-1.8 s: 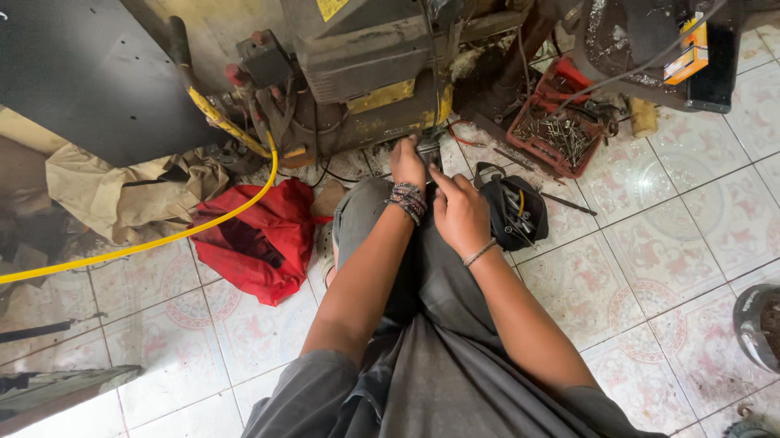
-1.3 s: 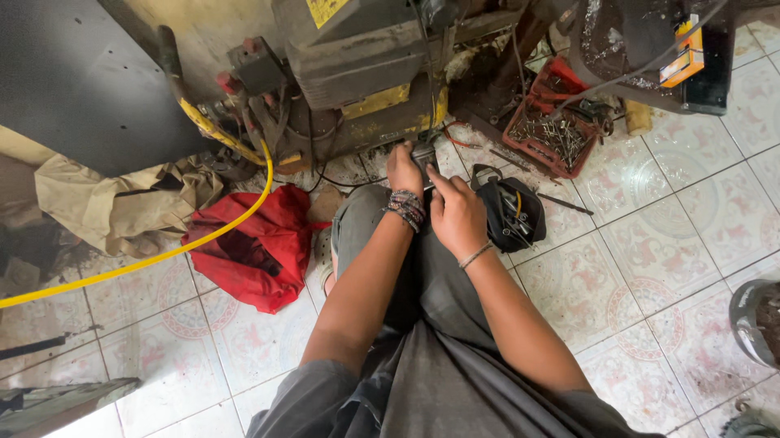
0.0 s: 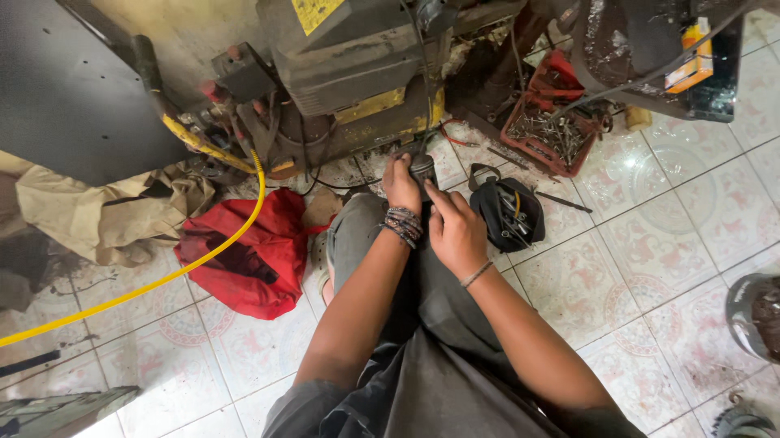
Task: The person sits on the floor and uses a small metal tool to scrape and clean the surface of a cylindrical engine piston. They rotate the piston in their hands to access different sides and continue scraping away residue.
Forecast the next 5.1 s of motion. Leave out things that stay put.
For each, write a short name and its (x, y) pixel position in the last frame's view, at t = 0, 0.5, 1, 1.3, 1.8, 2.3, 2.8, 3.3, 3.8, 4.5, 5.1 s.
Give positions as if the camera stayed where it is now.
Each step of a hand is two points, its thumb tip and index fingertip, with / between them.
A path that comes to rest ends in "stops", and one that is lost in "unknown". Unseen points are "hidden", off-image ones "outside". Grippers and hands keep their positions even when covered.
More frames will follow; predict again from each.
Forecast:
cylindrical metal engine piston: (422, 169) (420, 166) (418, 144) (414, 144) (408, 142) (407, 140) (381, 120) (377, 100) (389, 122) (366, 114) (361, 110)
left hand: (406, 155)/(407, 151) (402, 155)/(408, 154) (410, 115)/(411, 117) (392, 122)/(398, 117) (392, 120)/(399, 116) (397, 114)/(404, 111) (360, 96)/(368, 95) (353, 76)/(356, 69) (369, 101)/(375, 96) (337, 98)/(343, 90) (341, 95)/(349, 89)
right hand: (436, 208)/(424, 181) (435, 205)/(423, 179) (430, 172)/(421, 146) (433, 176)/(422, 149) (432, 174)/(419, 149) (426, 165)/(413, 139) (400, 152)/(386, 126) (404, 120)/(382, 96) (411, 139)/(393, 113) (391, 135)/(366, 112) (389, 138)/(364, 115)

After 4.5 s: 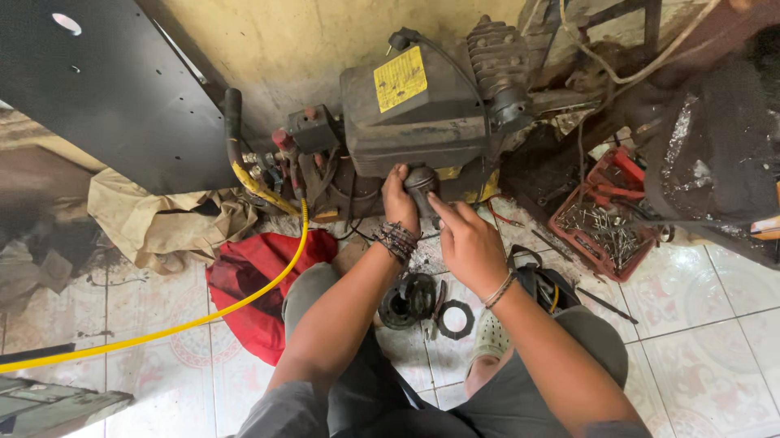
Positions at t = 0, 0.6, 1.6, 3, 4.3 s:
left hand: (398, 169)/(405, 162) (402, 167)/(411, 163) (395, 168)/(402, 160) (403, 152)/(412, 155) (396, 155)/(404, 155)

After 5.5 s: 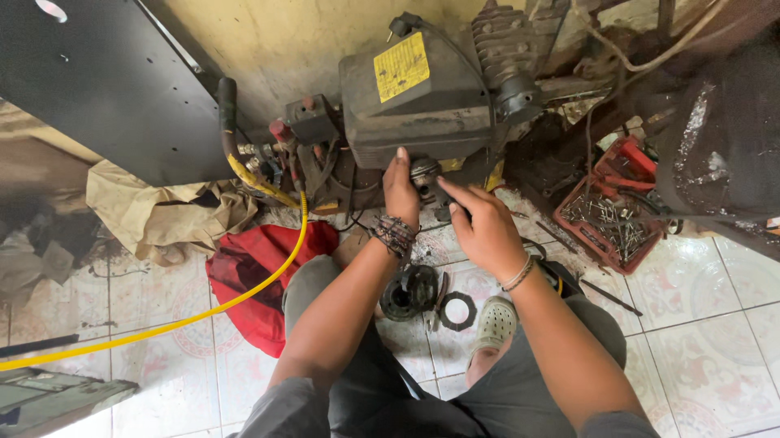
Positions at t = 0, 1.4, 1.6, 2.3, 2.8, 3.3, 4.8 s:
left hand: (404, 152)/(412, 150) (414, 147)/(401, 151) (408, 147)/(395, 152) (421, 158)/(409, 148) (417, 154)/(403, 148) (399, 153)/(402, 147) (414, 152)/(404, 152)

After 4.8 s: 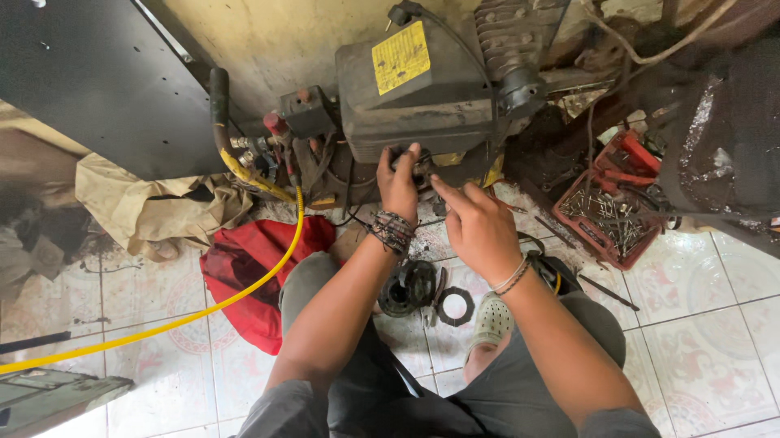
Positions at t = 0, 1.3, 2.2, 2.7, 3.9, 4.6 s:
left hand: (413, 146)/(402, 146) (414, 148)/(407, 151) (422, 146)/(394, 150) (419, 149)/(401, 152) (419, 153)/(416, 147) (407, 136)/(431, 141)
right hand: (455, 209)/(431, 183) (452, 211)/(426, 183) (452, 207)/(427, 184) (450, 212)/(423, 188) (453, 203)/(433, 177) (451, 190)/(439, 162)

